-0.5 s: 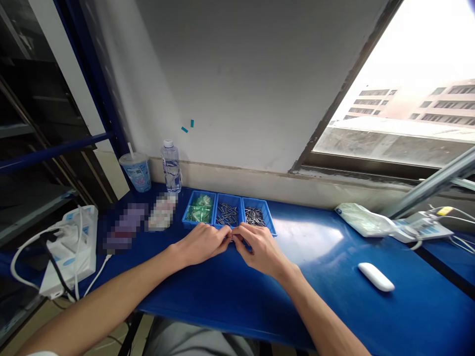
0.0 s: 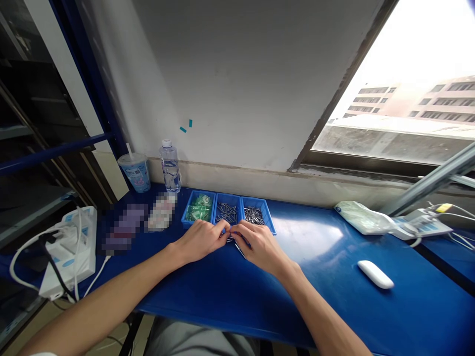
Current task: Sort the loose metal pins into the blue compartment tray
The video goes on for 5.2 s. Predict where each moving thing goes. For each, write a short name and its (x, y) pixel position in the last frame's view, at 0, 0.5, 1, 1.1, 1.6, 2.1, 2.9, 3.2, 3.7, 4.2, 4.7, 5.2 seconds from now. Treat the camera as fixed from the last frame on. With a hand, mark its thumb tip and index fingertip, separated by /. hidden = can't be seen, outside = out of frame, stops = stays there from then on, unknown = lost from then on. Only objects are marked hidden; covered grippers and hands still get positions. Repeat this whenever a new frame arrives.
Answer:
silver metal pin: (229, 233) (231, 218) (233, 224) (233, 224) (233, 225) (234, 225) (233, 225) stops
left hand: (227, 233)/(226, 231) (225, 219)/(224, 223) (228, 226)/(230, 227) (228, 226)/(230, 227) (228, 227)/(229, 228) (229, 228)/(229, 229) (224, 229)/(229, 230) (227, 229)/(231, 225) stops
right hand: (234, 232)/(231, 236) (249, 216)/(246, 222) (242, 221)/(239, 227) (242, 221)/(239, 227) (243, 222)/(241, 228) (243, 222)/(241, 228) (242, 223)/(240, 229) (242, 222)/(240, 227) (236, 228)/(233, 232) (235, 228)/(230, 230) (232, 229)/(230, 230) (234, 229)/(232, 234)

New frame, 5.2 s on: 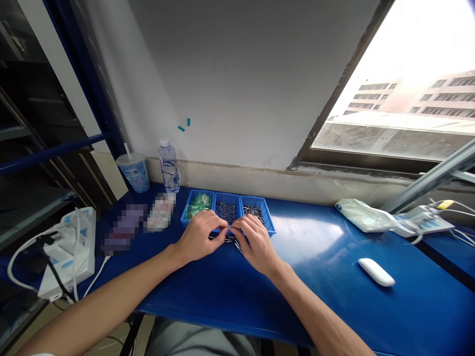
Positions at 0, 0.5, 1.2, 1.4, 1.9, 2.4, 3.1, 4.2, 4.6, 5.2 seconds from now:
silver metal pin: (229, 226) (229, 226) (229, 226) (229, 226) (229, 226) (229, 226) (230, 226) (264, 203) hidden hidden
left hand: (227, 227)/(227, 231) (226, 227)/(227, 230) (227, 227)/(227, 231) (227, 228)/(227, 231) (227, 227)/(226, 230) (227, 227)/(226, 230) (227, 227)/(226, 231) (231, 238)/(235, 239) (232, 252)/(241, 247) (233, 252)/(231, 251)
right hand: (233, 228)/(231, 233) (232, 227)/(230, 232) (232, 228)/(231, 232) (233, 227)/(231, 232) (234, 226)/(231, 231) (232, 228)/(231, 230) (235, 225)/(233, 231) (266, 204)/(264, 206) (252, 212)/(250, 217) (248, 214)/(246, 220)

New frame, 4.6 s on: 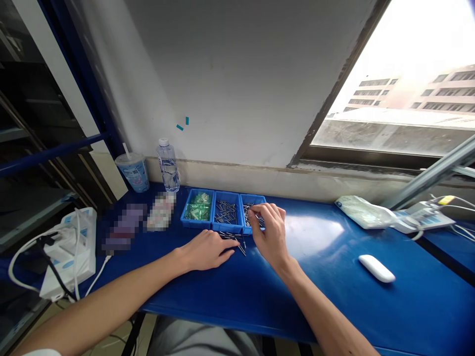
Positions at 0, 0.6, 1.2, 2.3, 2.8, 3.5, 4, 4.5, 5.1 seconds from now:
silver metal pin: hidden (235, 249) (232, 223) stops
silver metal pin: (241, 250) (240, 254) (243, 268) stops
left hand: (232, 251)/(241, 246) (233, 250)/(232, 250) (227, 224)/(227, 222) (226, 226)/(228, 227) stops
right hand: (252, 210)/(249, 215) (248, 213)/(246, 219) (238, 222)/(235, 226) (234, 225)/(231, 227) (233, 227)/(229, 228) (233, 227)/(229, 227) (234, 227)/(229, 231) (234, 226)/(231, 229) (238, 223)/(233, 228)

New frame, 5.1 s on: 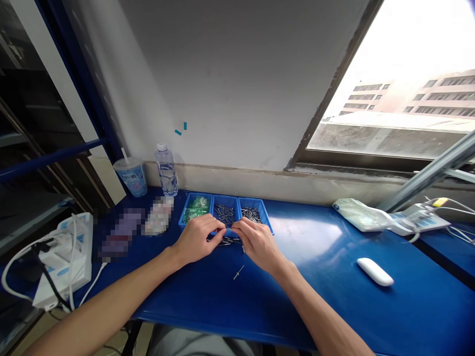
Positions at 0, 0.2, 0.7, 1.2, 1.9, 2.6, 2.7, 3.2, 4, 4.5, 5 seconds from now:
silver metal pin: (229, 228) (226, 229) (252, 211) hidden hidden hidden hidden hidden hidden hidden hidden
silver metal pin: (238, 273) (238, 273) (238, 273) (238, 273) (236, 265) (222, 229) (222, 228) (226, 225) (229, 225) (230, 225) hidden
left hand: (225, 230)/(225, 234) (224, 230)/(224, 234) (225, 235)/(226, 238) (226, 246)/(230, 243) (238, 268)/(238, 265) (229, 234)/(227, 233) (228, 234)/(228, 232) (226, 231)/(229, 233) (226, 231)/(226, 234) (226, 232)/(227, 236) (226, 235)/(227, 238)
right hand: (235, 227)/(231, 232) (232, 229)/(228, 231) (258, 213)/(253, 214) (251, 213)/(249, 212) (242, 221)/(240, 226) (233, 232)/(230, 235) (233, 231)/(230, 237) (232, 231)/(227, 233) (231, 231)/(228, 235) (232, 231)/(229, 237) (259, 207)/(258, 205)

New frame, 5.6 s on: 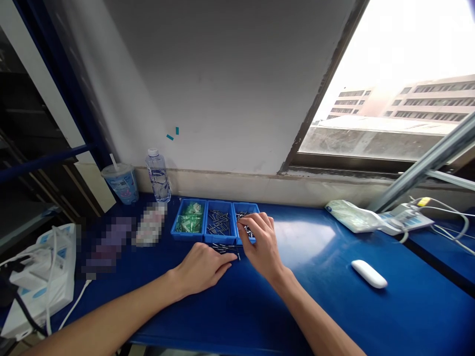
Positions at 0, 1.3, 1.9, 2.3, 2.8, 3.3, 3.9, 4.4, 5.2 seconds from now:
silver metal pin: hidden (233, 275) (229, 251) (222, 237) stops
left hand: (229, 262)/(237, 256) (233, 275)/(221, 272) (227, 253)/(223, 254) (221, 239)/(221, 237) (221, 239)/(220, 239) (220, 239)/(221, 238) stops
right hand: (240, 222)/(237, 227) (232, 231)/(227, 236) (230, 235)/(226, 240) (227, 236)/(222, 238) (225, 237)/(223, 239) (228, 235)/(224, 240) (233, 231)/(229, 237) stops

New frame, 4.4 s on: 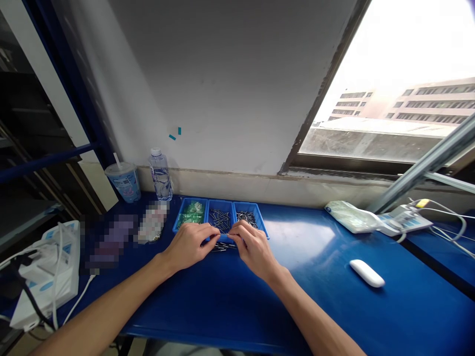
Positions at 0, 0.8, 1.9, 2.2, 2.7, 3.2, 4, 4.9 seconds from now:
silver metal pin: hidden hidden hidden hidden hidden (221, 248) (222, 234) (226, 232)
left hand: (219, 236)/(221, 237) (219, 234)/(221, 236) (218, 251)/(220, 254) (215, 254)/(214, 256) (215, 253)/(215, 255) (216, 254)/(214, 256) (218, 235)/(220, 236) (209, 221)/(212, 221)
right hand: (234, 232)/(229, 238) (231, 230)/(228, 237) (232, 231)/(227, 236) (221, 245)/(221, 251) (225, 249)/(226, 256) (227, 253)/(229, 261) (224, 237)/(221, 235) (230, 232)/(225, 237)

